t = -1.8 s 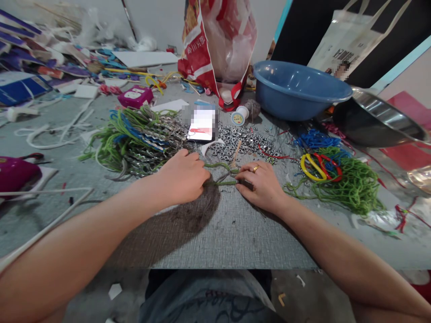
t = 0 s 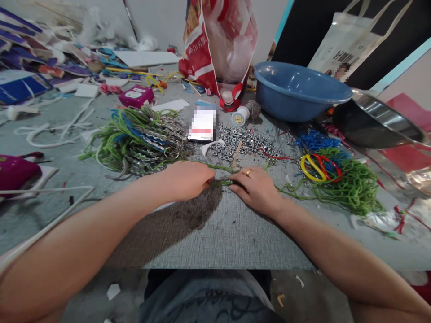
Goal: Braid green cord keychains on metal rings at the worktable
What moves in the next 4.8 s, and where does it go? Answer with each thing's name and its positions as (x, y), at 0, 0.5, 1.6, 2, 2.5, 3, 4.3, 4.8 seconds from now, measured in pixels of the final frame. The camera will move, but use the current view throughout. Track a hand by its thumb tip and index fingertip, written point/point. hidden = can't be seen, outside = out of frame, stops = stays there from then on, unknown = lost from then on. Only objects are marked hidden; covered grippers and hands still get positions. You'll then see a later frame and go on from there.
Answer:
green and gray knotted cord keychain: (224, 178) (216, 178) (228, 176) (229, 177) (228, 176) (236, 177) (234, 174) (235, 174)
left hand: (205, 183)/(205, 187) (196, 163)/(200, 163) (227, 160)/(223, 165) (228, 161)/(224, 165) (222, 161)/(221, 159) (233, 183)/(243, 175) (229, 181)/(230, 187) (232, 182)/(231, 187)
right hand: (231, 186)/(230, 180) (225, 201)/(220, 177) (226, 187)/(232, 169) (231, 183)/(231, 181) (238, 174)/(242, 184) (236, 174)/(240, 187) (235, 185)/(235, 182) (234, 186)/(233, 182)

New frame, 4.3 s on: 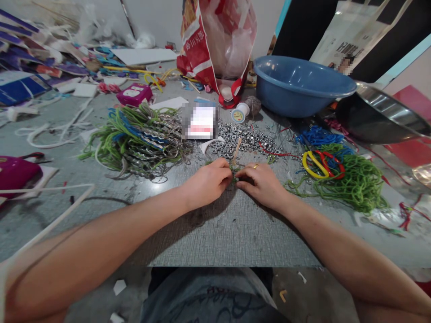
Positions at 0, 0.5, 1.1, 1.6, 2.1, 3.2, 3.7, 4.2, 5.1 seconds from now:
right hand: (235, 183)/(235, 180) (234, 184)/(234, 180) (238, 180)/(238, 183) (241, 181)/(241, 185) (239, 181)/(239, 183) (264, 165)/(263, 168) (270, 167)/(271, 173) (263, 198)/(256, 202) (242, 190)/(242, 197)

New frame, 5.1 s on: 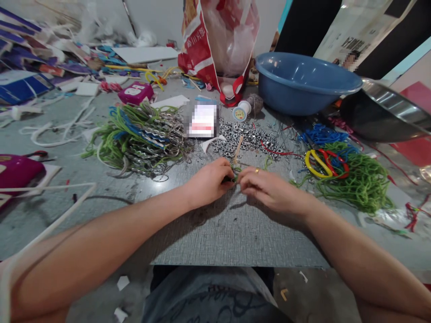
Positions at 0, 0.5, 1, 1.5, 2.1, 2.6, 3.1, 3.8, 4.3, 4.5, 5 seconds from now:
left hand: (230, 182)/(232, 182) (231, 183)/(231, 183) (231, 179)/(232, 179) (230, 180)/(231, 180) (232, 183)/(234, 179) (227, 163)/(229, 172) (230, 164)/(234, 174) (234, 176)/(235, 182) (233, 170)/(234, 175) (231, 168)/(232, 171) (231, 175)/(234, 178)
right hand: (243, 189)/(243, 195) (238, 175)/(232, 177) (237, 180)/(237, 183) (239, 178)/(240, 178) (247, 211)/(238, 161) (220, 217)/(198, 215) (234, 183)/(235, 191) (237, 174)/(237, 162) (244, 164)/(245, 171) (230, 180)/(235, 176) (232, 185)/(234, 181)

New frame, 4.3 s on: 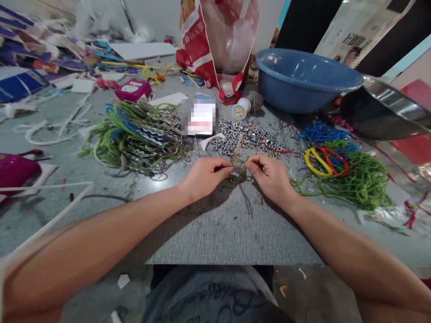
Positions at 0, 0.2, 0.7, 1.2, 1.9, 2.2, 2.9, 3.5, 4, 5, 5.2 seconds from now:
left hand: (233, 169)/(234, 174) (231, 166)/(232, 169) (231, 173)/(234, 176) (231, 181)/(231, 183) (228, 177)/(230, 185) (228, 177)/(231, 182) (231, 184)/(234, 176) (228, 177)/(228, 153) (235, 203)/(221, 156) (223, 171)/(222, 172) (225, 173)/(224, 173)
right hand: (244, 162)/(246, 170) (230, 179)/(236, 175) (232, 184)/(234, 180) (235, 178)/(235, 177) (232, 181)/(236, 182) (236, 181)/(238, 182) (240, 177)/(239, 175) (239, 178)/(240, 163) (241, 184)/(258, 158) (249, 171)/(244, 166) (233, 193)/(229, 179)

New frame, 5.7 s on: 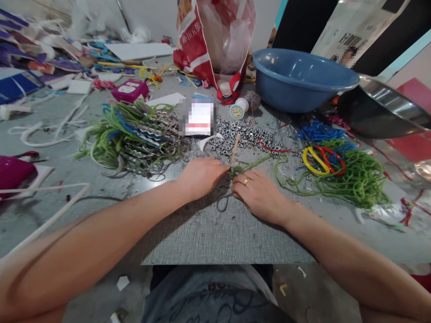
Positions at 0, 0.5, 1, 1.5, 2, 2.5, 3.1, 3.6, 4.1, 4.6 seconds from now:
green and gray knotted cord keychain: (236, 170) (234, 171) (237, 171) (235, 170) (233, 172) (238, 178) (235, 174) (234, 171) stops
left hand: (222, 171)/(226, 171) (215, 164)/(219, 164) (229, 177)/(236, 152) (227, 168)/(234, 153) (218, 171)/(215, 173) (235, 181)/(244, 156) (235, 191)/(230, 165) (231, 194)/(216, 163) (230, 191)/(212, 164) (227, 171)/(224, 172)
right hand: (234, 191)/(235, 193) (233, 211)/(236, 213) (246, 178)/(237, 169) (233, 205)/(235, 197) (242, 210)/(233, 214) (242, 184)/(235, 169) (243, 181)/(240, 168) (243, 181)/(262, 162) (244, 181)/(260, 162) (242, 173)/(239, 172)

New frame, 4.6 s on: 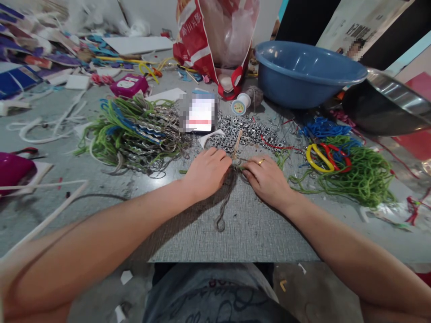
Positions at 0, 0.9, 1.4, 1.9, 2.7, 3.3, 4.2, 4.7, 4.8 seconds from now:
left hand: (228, 168)/(225, 170) (226, 174)/(222, 174) (229, 172)/(221, 172) (221, 176)/(215, 179) (221, 182)/(217, 184) (231, 182)/(219, 183) (217, 182)/(207, 189) (219, 181)/(208, 188) (221, 177)/(206, 184)
right hand: (243, 170)/(241, 169) (248, 182)/(250, 187) (246, 174)/(246, 173) (253, 167)/(253, 168) (246, 180)/(246, 181) (240, 182)/(248, 182) (245, 173)/(259, 170) (248, 173)/(258, 162) (246, 173)/(253, 161)

